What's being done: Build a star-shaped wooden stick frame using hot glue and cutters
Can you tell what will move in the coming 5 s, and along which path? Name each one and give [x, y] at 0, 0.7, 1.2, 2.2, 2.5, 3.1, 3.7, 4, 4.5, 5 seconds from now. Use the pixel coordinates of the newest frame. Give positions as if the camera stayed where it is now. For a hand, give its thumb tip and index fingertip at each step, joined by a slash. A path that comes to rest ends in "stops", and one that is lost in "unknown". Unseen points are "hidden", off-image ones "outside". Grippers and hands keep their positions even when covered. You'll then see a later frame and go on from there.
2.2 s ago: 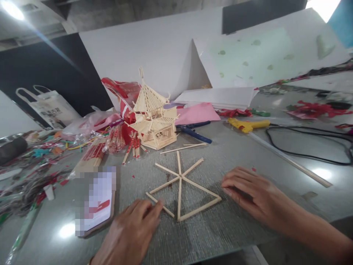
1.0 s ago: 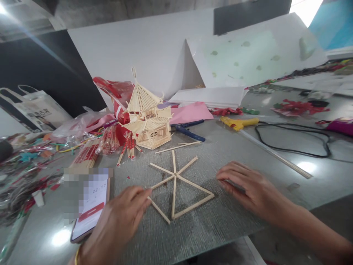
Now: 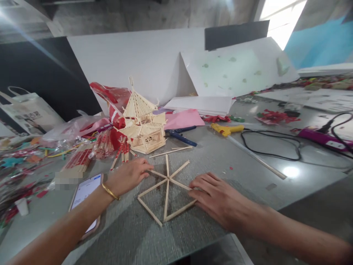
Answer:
short wooden stick: [150, 212] [150, 212] [150, 212] [178, 232] [169, 214] [156, 187] [151, 186] [152, 186] [162, 194] [179, 211]
left hand: [148, 173]/[153, 172] [149, 172]/[149, 177] [150, 184]/[147, 191] [168, 228]/[173, 240] unknown
right hand: [198, 199]/[191, 199] [199, 199]/[197, 204] [204, 170]/[197, 177] [213, 170]/[210, 172] [212, 168]/[207, 168] [202, 172]/[192, 170] [202, 172]/[193, 171] [202, 170]/[194, 169] [197, 183]/[190, 183] [192, 211]/[190, 209]

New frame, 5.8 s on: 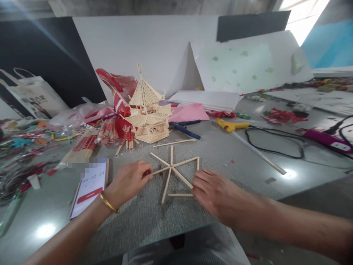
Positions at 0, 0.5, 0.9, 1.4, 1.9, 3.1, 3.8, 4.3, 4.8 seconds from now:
short wooden stick: [183, 195] [177, 201] [182, 202] [179, 196] [180, 196] [175, 199] [182, 197] [180, 196] [179, 195]
left hand: [152, 174]/[151, 177] [170, 197]/[168, 204] [177, 202]/[173, 208] [173, 197]/[170, 206] [174, 197]/[171, 206] [165, 187]/[169, 192] [177, 200]/[172, 206] [174, 197]/[170, 204] [173, 195]/[169, 203]
right hand: [198, 200]/[201, 202] [191, 196]/[195, 198] [200, 193]/[197, 194] [199, 192]/[197, 193] [198, 191]/[197, 193] [183, 201]/[185, 202] [209, 180]/[201, 180] [203, 184]/[196, 185] [202, 184]/[196, 185]

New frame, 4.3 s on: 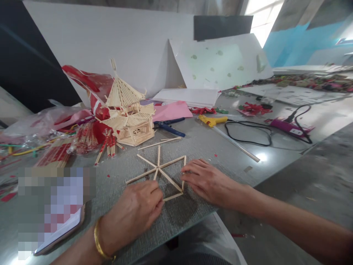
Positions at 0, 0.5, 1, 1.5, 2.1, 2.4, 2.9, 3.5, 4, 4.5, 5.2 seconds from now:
short wooden stick: [167, 199] [166, 198] [169, 215] [168, 219] [162, 201] [162, 201] [163, 201] [165, 199] stops
left hand: [162, 200]/[158, 208] [160, 198]/[157, 207] [147, 185]/[150, 186] [161, 210]/[158, 215] [148, 185]/[150, 187] [149, 192]/[156, 194] [158, 199]/[159, 199] [159, 198]/[156, 207] [156, 198]/[154, 207] [155, 197]/[154, 207] [154, 199]/[158, 207]
right hand: [189, 182]/[183, 184] [188, 182]/[183, 183] [190, 182]/[182, 181] [186, 218]/[186, 220] [173, 200]/[177, 200] [174, 201]/[176, 201] [173, 201]/[175, 201] [191, 183]/[186, 184] [186, 188]/[181, 187] [186, 189]/[181, 187] [219, 120]/[214, 116]

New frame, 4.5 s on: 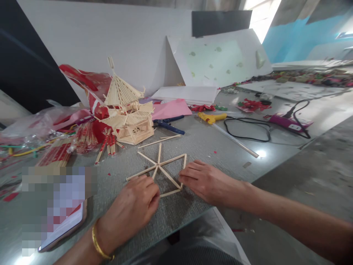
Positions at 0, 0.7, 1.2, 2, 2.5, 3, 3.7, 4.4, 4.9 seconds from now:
short wooden stick: [164, 195] [166, 195] [166, 196] [141, 174] [136, 183] [137, 184] [138, 185] [139, 187] [140, 187]
yellow hot glue gun: [208, 119] [208, 119] [209, 118] [203, 117] [184, 189] [172, 201] stops
left hand: [156, 194]/[155, 203] [155, 195]/[159, 204] [158, 196]/[159, 205] [142, 177]/[142, 178] [142, 186]/[140, 186] [143, 187]/[142, 187] [144, 188]/[143, 188] [146, 190]/[144, 191] [146, 190]/[144, 191]
right hand: [186, 185]/[181, 183] [218, 117]/[213, 113] [210, 121]/[210, 119] [205, 121]/[201, 116] [188, 190]/[188, 179] [175, 201]/[181, 193] [175, 195]/[180, 191] [175, 190]/[181, 191] [176, 189]/[183, 191]

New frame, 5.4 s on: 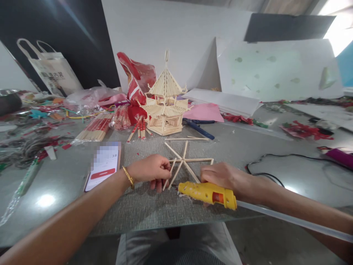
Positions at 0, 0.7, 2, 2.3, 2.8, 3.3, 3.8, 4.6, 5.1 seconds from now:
short wooden stick: [169, 174] [169, 175] [169, 174] [170, 173] [188, 178] [189, 180] [189, 179] [181, 155] [183, 156]
yellow hot glue gun: [208, 194] [246, 201] [248, 205] [245, 203] [257, 184] [254, 185] [256, 185] [236, 194] [235, 193]
left hand: [170, 179]/[169, 179] [172, 178]/[169, 179] [172, 178]/[167, 180] [174, 175]/[169, 177] [183, 179]/[182, 186] [184, 180]/[185, 188] [185, 180]/[186, 187] [187, 156]/[181, 163] [188, 158]/[182, 165]
right hand: [203, 199]/[209, 189] [241, 192]/[255, 198] [249, 197]/[258, 201] [245, 199]/[255, 199] [252, 199]/[260, 188] [253, 200]/[266, 189] [255, 204]/[266, 188] [233, 198]/[241, 191] [231, 195]/[240, 191]

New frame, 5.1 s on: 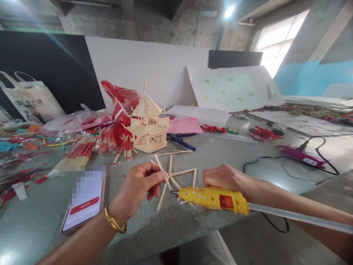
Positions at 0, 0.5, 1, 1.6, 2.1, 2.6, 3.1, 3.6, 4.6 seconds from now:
short wooden stick: [163, 172] [162, 172] [159, 171] [178, 192] [176, 194] [174, 197] [172, 207] stops
yellow hot glue gun: [214, 199] [214, 198] [216, 161] [218, 153] [219, 146] stops
left hand: [168, 173]/[164, 181] [167, 173]/[162, 179] [163, 170]/[158, 178] [173, 192]/[171, 201] [168, 189]/[167, 198] [168, 182]/[165, 188] [164, 190]/[162, 196] [164, 189]/[161, 197] [165, 186]/[161, 191]
right hand: [208, 202]/[215, 197] [209, 203]/[216, 195] [215, 159]/[219, 161] unknown

